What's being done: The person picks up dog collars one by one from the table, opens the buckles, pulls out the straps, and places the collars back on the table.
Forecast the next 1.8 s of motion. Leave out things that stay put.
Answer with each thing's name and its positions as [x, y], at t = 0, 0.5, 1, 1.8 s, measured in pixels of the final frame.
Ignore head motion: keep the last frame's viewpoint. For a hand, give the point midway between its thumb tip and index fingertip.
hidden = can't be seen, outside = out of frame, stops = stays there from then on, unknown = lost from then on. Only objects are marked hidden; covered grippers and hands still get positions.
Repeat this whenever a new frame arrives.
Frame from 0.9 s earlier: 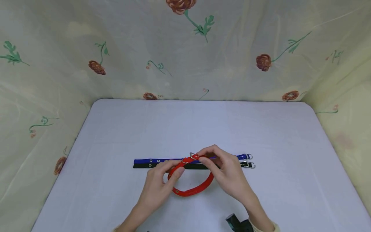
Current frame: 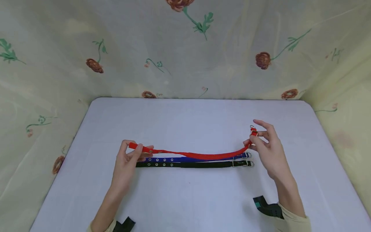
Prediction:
red dog collar: [197, 156] [193, 144] [188, 152] [189, 152]
left hand: [153, 143] [150, 141] [151, 146] [151, 151]
right hand: [255, 126] [252, 133] [242, 146] [241, 146]

